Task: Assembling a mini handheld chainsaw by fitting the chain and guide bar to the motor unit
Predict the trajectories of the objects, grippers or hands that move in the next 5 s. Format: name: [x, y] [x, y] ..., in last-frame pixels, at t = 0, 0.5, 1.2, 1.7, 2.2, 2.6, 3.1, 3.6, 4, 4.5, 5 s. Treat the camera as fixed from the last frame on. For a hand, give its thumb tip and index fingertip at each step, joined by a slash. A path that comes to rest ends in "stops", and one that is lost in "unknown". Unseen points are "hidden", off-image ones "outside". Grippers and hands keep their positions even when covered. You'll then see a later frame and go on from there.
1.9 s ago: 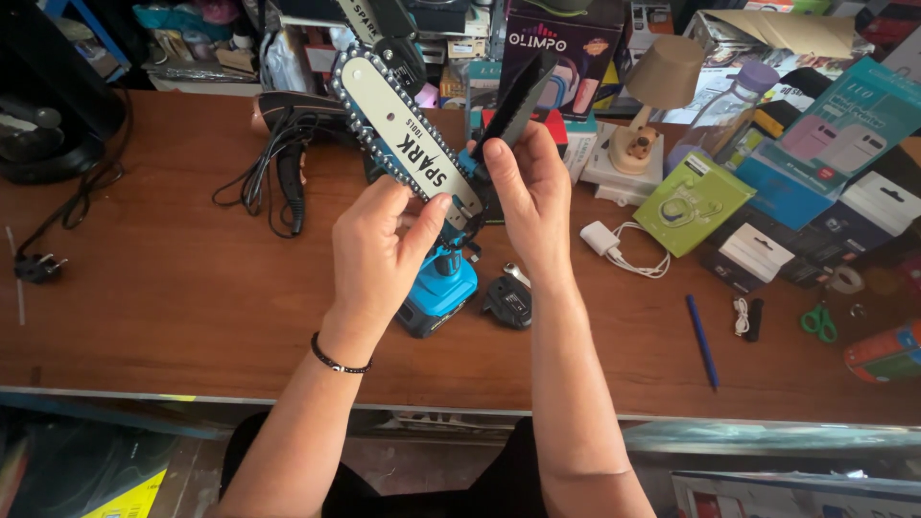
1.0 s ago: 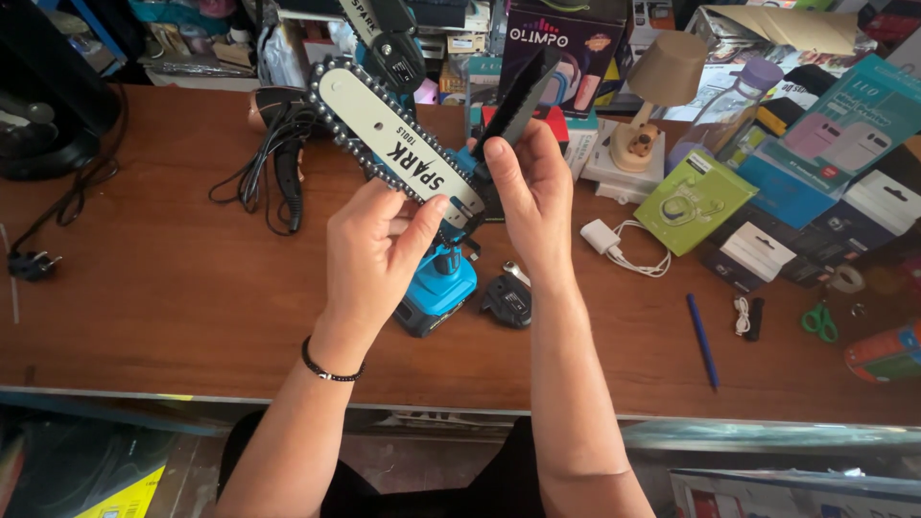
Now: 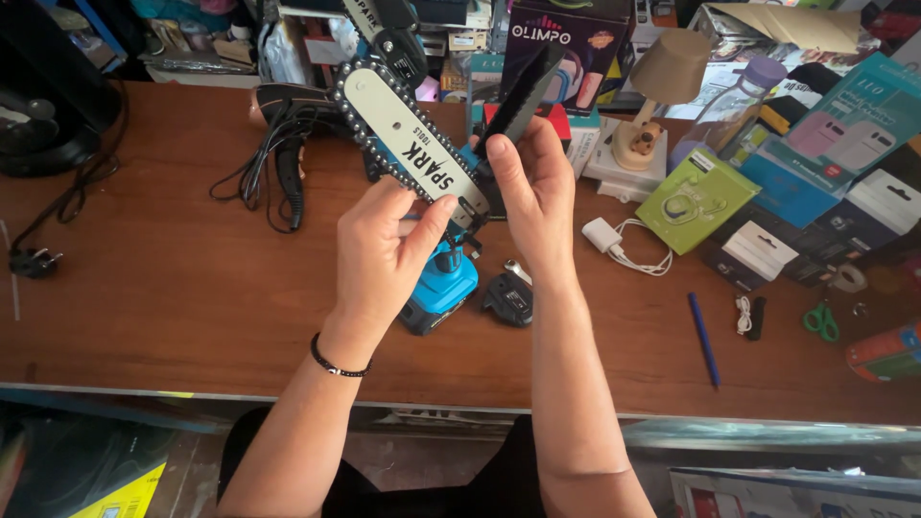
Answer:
right hand: [492, 137]/[491, 125] [492, 138]/[491, 125] [495, 141]/[493, 127] [494, 141]/[492, 127] [488, 147]/[494, 129] [472, 170]/[490, 136] [486, 223]/[497, 210] [476, 228]/[487, 222] [490, 223]/[489, 225] [496, 219]/[496, 216] [482, 227]/[495, 202]

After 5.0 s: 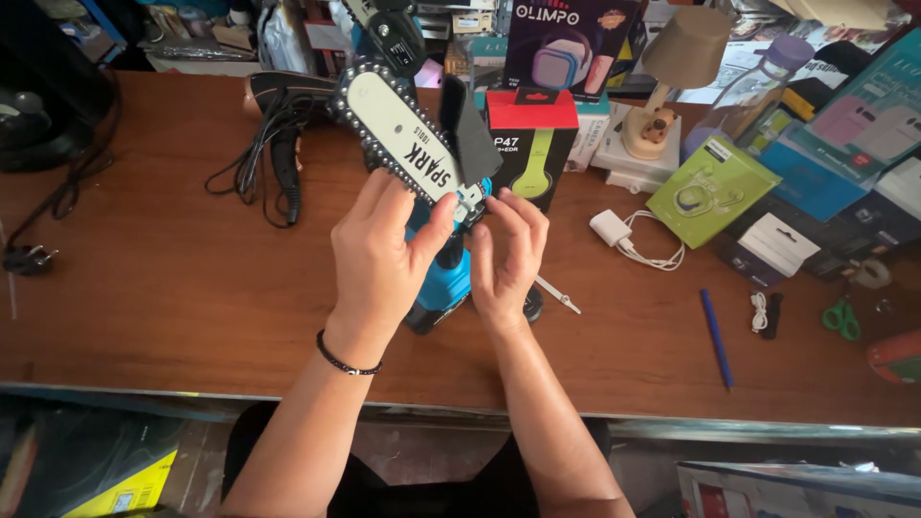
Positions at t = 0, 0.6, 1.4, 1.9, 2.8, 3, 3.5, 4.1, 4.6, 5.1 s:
blue chainsaw motor unit with black guard: [449, 249] [450, 247] [451, 250] [453, 250] [454, 251] [455, 253] [440, 251] [426, 253] [432, 253] [437, 264]
black plastic side cover: [528, 304] [528, 304] [528, 304] [528, 304] [528, 304] [528, 304] [528, 304] [498, 291] [509, 286] [469, 253]
left hand: [449, 199]/[431, 177] [456, 194]/[428, 168] [469, 208]/[435, 178] [469, 208]/[451, 173] [464, 203]/[441, 152] [468, 204]/[445, 155] [451, 200]/[433, 150] [451, 202]/[433, 152] [453, 205]/[431, 144] [450, 208]/[449, 201]
right hand: [480, 224]/[494, 197] [469, 228]/[497, 195] [473, 231]/[497, 196] [473, 232]/[499, 197] [476, 233]/[503, 198] [478, 235]/[501, 205] [493, 267]/[509, 239] [482, 308]/[503, 278] [490, 302]/[537, 263] [442, 263]/[482, 263]

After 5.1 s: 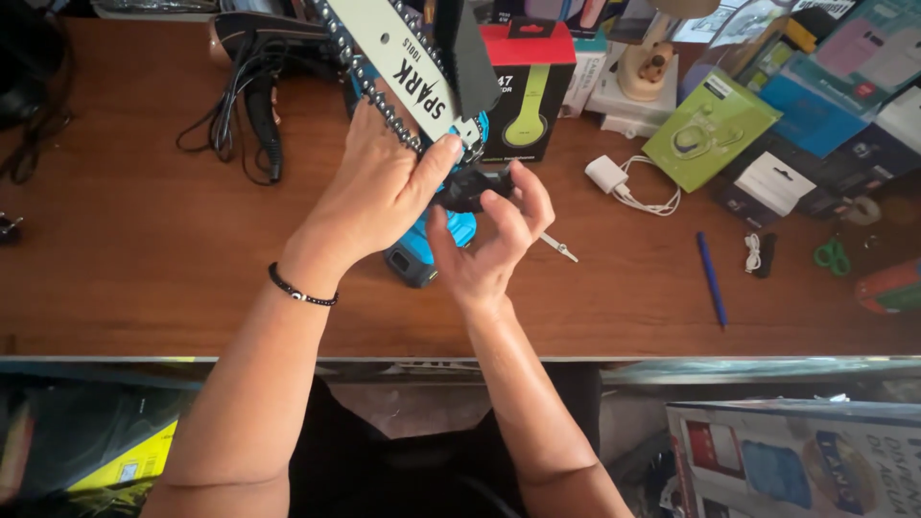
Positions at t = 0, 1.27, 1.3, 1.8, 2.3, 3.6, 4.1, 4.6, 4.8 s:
black plastic side cover: [475, 189] [491, 172] [492, 172] [483, 188] [474, 178] [476, 163] stops
left hand: [452, 139]/[449, 135] [450, 152]/[449, 128] [449, 151]/[449, 125] [450, 156]/[446, 125] [454, 157]/[450, 121] stops
right hand: [443, 205]/[488, 201] [467, 194]/[520, 167] [466, 193]/[520, 167] [461, 214]/[520, 186] [454, 200]/[503, 162] [459, 193]/[514, 140] [460, 191]/[511, 138] [463, 192]/[507, 132] [462, 190]/[504, 127]

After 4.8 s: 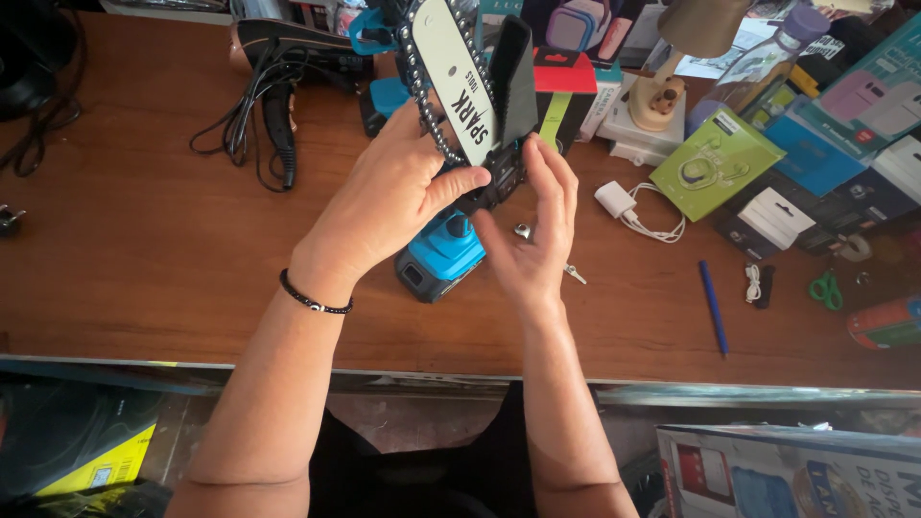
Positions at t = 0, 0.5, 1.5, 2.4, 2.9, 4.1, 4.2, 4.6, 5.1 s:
white SPARK guide bar with chain: [455, 83] [457, 83] [464, 84] [454, 83] [451, 82] [457, 88] [460, 87] [471, 86] [472, 89]
left hand: [488, 176]/[485, 137] [489, 176]/[485, 139] [483, 174]/[497, 140] [507, 177]/[487, 101] [503, 172]/[476, 107] [498, 180]/[471, 108] [495, 187]/[464, 109] stops
right hand: [483, 205]/[532, 147] [482, 205]/[529, 147] [469, 212]/[537, 144] [478, 202]/[530, 162] [565, 241]/[577, 229] [507, 183]/[513, 168] [500, 176]/[508, 163] [500, 174]/[508, 163] [497, 166]/[509, 165]

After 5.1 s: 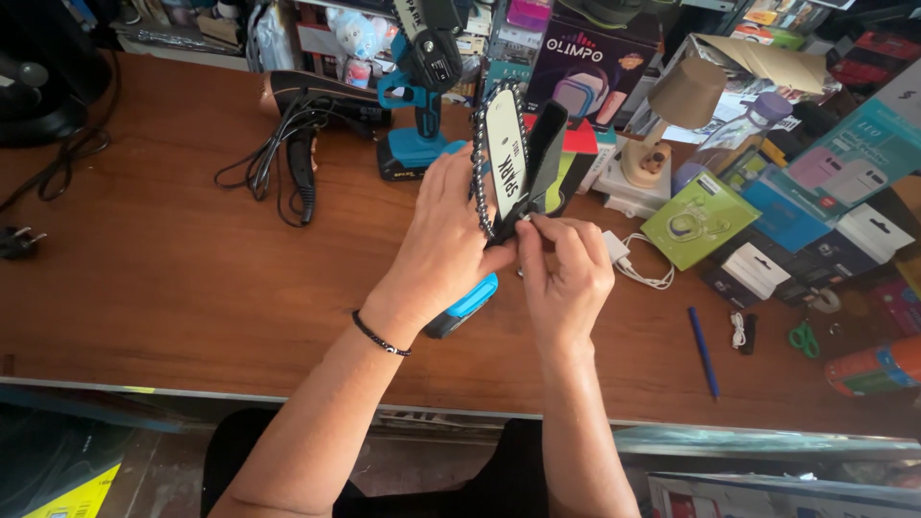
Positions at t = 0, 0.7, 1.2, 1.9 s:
right hand: [525, 220]/[536, 220] [537, 230]/[540, 223] [550, 243]/[537, 225] [548, 256]/[548, 217]

